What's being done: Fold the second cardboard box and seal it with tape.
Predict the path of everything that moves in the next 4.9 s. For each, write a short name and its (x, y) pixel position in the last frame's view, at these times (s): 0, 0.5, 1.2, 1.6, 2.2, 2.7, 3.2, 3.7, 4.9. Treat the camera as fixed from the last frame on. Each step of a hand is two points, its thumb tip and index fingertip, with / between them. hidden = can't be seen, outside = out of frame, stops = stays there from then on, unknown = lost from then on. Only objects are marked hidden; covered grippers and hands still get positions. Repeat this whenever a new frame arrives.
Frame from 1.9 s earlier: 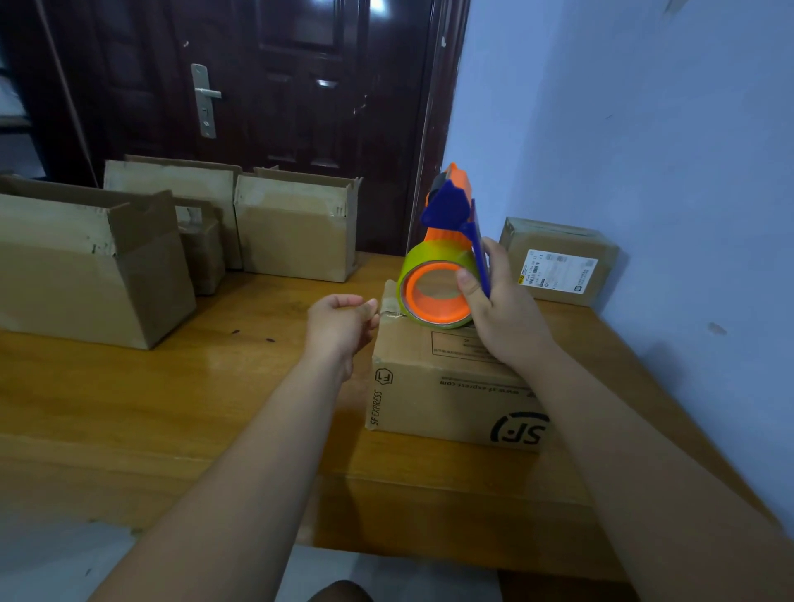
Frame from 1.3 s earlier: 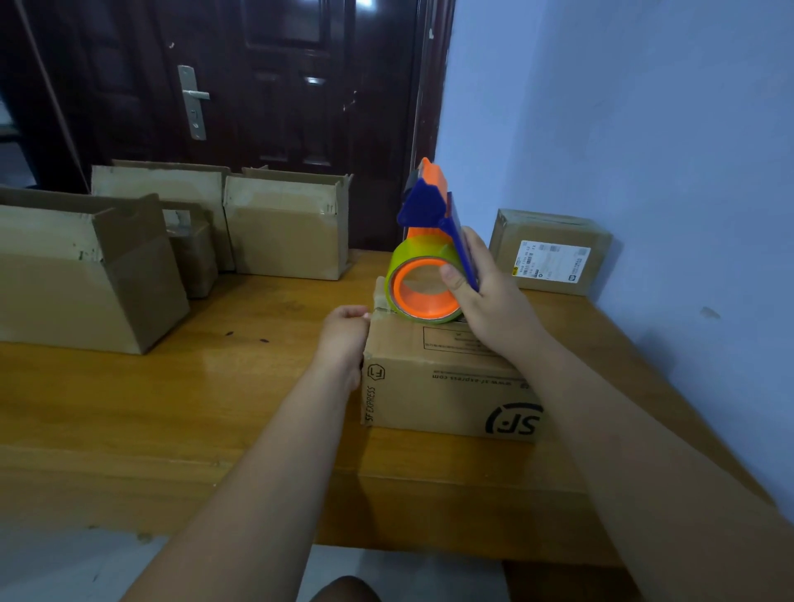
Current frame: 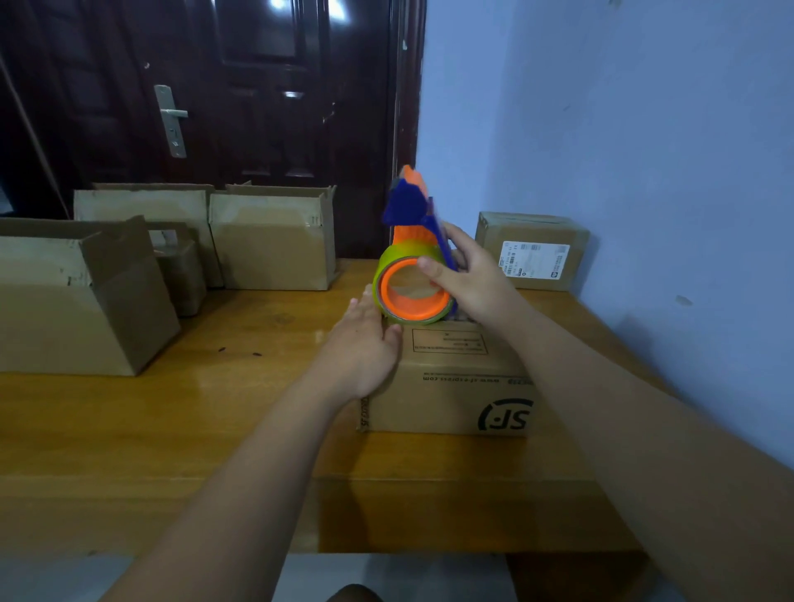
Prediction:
brown SF cardboard box: (444, 369) (444, 369) (444, 369) (444, 369) (444, 369) (446, 370) (447, 373) (378, 356) (352, 344)
blue and orange tape dispenser: (414, 248) (447, 263) (553, 281) (590, 316) (581, 337) (571, 331) (576, 336) (496, 331) (542, 328)
left hand: (402, 318)/(381, 284) (399, 317)/(383, 290) (402, 319)/(388, 293) (399, 320)/(391, 296) (421, 319)/(409, 282) (486, 348)/(458, 307) (484, 353)/(450, 300) (390, 313)/(355, 298) (445, 372)/(417, 300)
right hand: (412, 261)/(424, 220) (445, 260)/(436, 209) (541, 273)/(513, 233) (585, 319)/(561, 272) (583, 349)/(566, 290) (573, 338)/(563, 285) (576, 349)/(571, 296) (494, 341)/(504, 288) (542, 335)/(543, 270)

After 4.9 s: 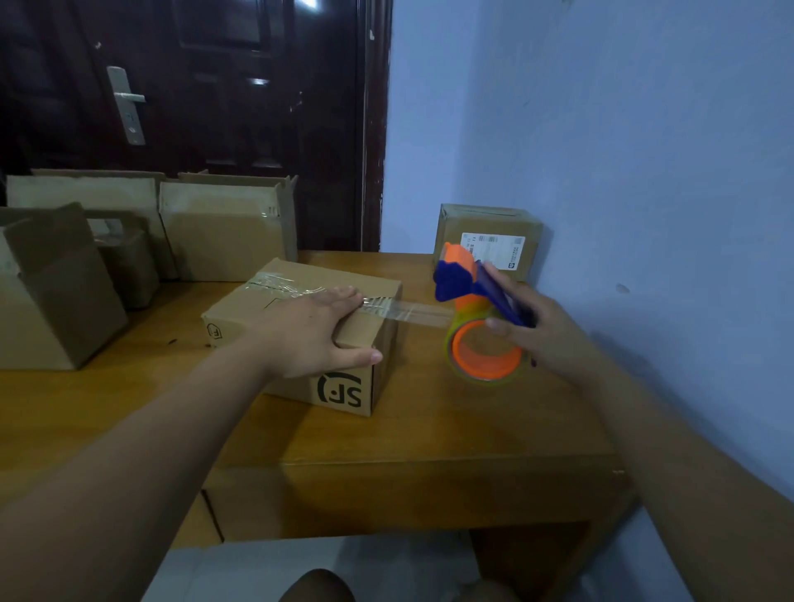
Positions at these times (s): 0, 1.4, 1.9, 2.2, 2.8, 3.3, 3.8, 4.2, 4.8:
brown SF cardboard box: (304, 333) hidden (328, 322) (327, 325) (370, 332) (398, 343) stops
blue and orange tape dispenser: (481, 313) (469, 361) (491, 398) (499, 372) (497, 344) (492, 325) (451, 300) (431, 294) (449, 296)
right hand: (481, 320)/(483, 258) (454, 333)/(455, 340) (483, 379)/(452, 416) (496, 370)/(464, 385) (507, 332)/(453, 342) (513, 309)/(475, 312) (442, 333)/(476, 228) (433, 329)/(438, 205) (455, 338)/(450, 229)

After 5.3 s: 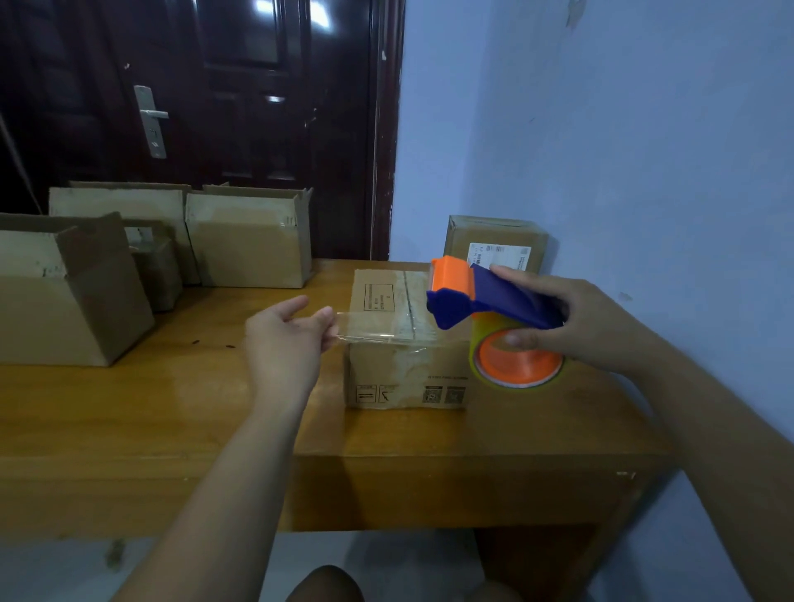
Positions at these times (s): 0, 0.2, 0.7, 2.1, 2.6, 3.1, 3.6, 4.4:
brown SF cardboard box: (404, 340) (404, 340) (404, 340) (404, 340) (392, 338) (374, 337) stops
blue and orange tape dispenser: (499, 319) (503, 322) (502, 318) (495, 325) (475, 323) (456, 315) (522, 334) (519, 359)
left hand: (324, 306)/(298, 288) (331, 309)/(298, 288) (339, 317)/(320, 301) (341, 341)/(340, 325) (371, 349)/(335, 287) (352, 356)/(361, 306) (332, 367)/(354, 324) (332, 360)/(352, 318)
right hand: (495, 342)/(486, 260) (498, 343)/(485, 263) (502, 335)/(484, 265) (485, 327)/(457, 279) (463, 326)/(442, 275) (449, 322)/(433, 260) (525, 355)/(503, 294) (519, 373)/(499, 312)

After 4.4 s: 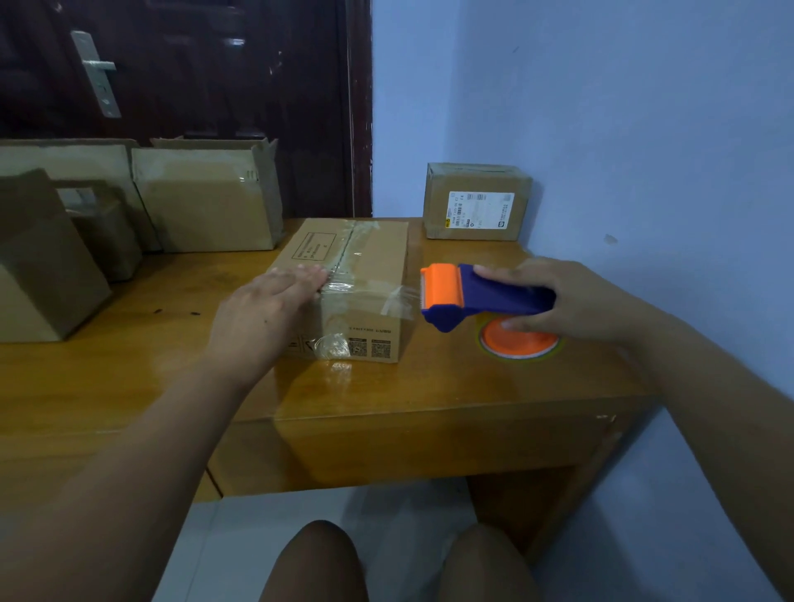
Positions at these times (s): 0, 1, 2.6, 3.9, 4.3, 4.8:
blue and orange tape dispenser: (496, 308) (498, 297) (527, 322) (519, 316) stops
left hand: (299, 320)/(317, 274) (408, 330)/(397, 262) (425, 301)/(418, 266) (351, 273)/(342, 226) (270, 293)/(277, 261) (272, 295)/(284, 272)
right hand: (495, 322)/(472, 259) (481, 299)/(435, 256) (577, 340)/(509, 345) (432, 292)/(400, 264) (426, 297)/(402, 270) (418, 295)/(401, 273)

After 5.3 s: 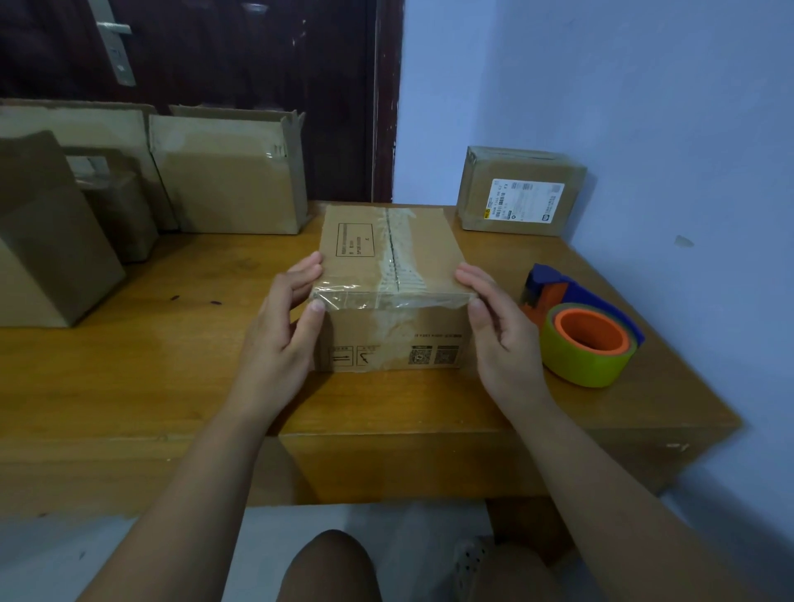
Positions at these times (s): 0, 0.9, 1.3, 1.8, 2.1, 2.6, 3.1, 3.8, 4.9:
brown SF cardboard box: (390, 293) (394, 291) (392, 293) (391, 292) (384, 295) (363, 298) (368, 300) (386, 292) (389, 283)
blue and orange tape dispenser: (582, 326) (582, 326) (582, 326) (582, 326) (582, 326) (582, 326) (582, 326) (582, 326) (590, 312)
left hand: (322, 299)/(323, 263) (360, 260)/(363, 258) (352, 298)/(360, 249) (362, 291)/(357, 253) (333, 290)/(348, 259) (374, 307)/(383, 261) (258, 254)/(272, 234) (350, 297)/(349, 240) (605, 301)/(545, 302)
right hand: (471, 297)/(458, 271) (464, 265)/(450, 272) (457, 298)/(454, 264) (431, 296)/(437, 259) (448, 291)/(435, 267) (486, 268)/(473, 238) (430, 287)/(406, 278) (393, 322)/(411, 277) (608, 332)/(626, 321)

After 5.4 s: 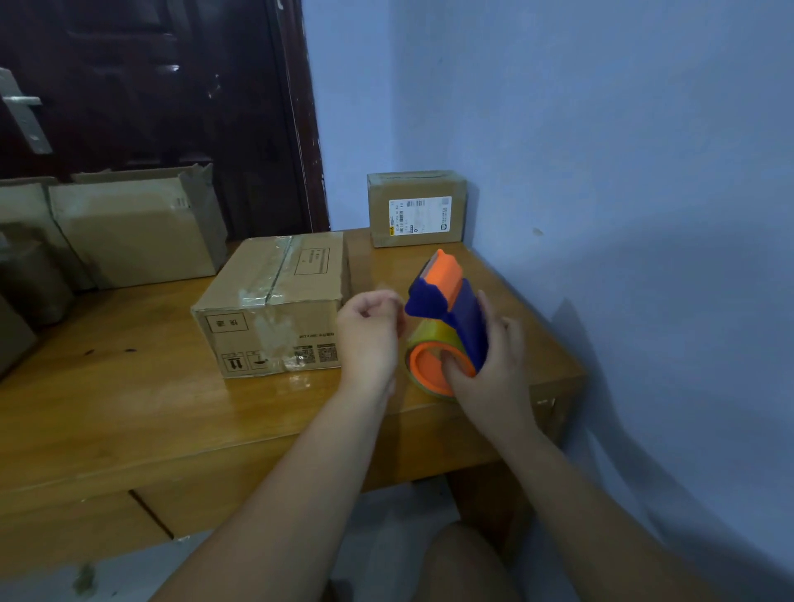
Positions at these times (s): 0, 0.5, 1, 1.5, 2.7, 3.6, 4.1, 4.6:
brown SF cardboard box: (275, 305) (275, 305) (275, 305) (275, 305) (275, 305) (232, 308) (239, 308) (241, 309)
blue and orange tape dispenser: (444, 325) (431, 306) (350, 288) (359, 284) (374, 311) (346, 306) (374, 286) (374, 307)
left hand: (391, 301)/(402, 297) (340, 277)/(353, 276) (170, 271)/(173, 266) (135, 285)/(143, 289) (205, 323)/(214, 334) (258, 310)/(258, 265) (249, 326)/(259, 278) (255, 322)/(262, 270)
right hand: (440, 354)/(480, 290) (420, 343)/(458, 262) (359, 324)/(362, 217) (374, 304)/(369, 220) (378, 315)/(374, 259) (349, 307)/(349, 249) (378, 294)/(374, 226) (371, 311)/(334, 259)

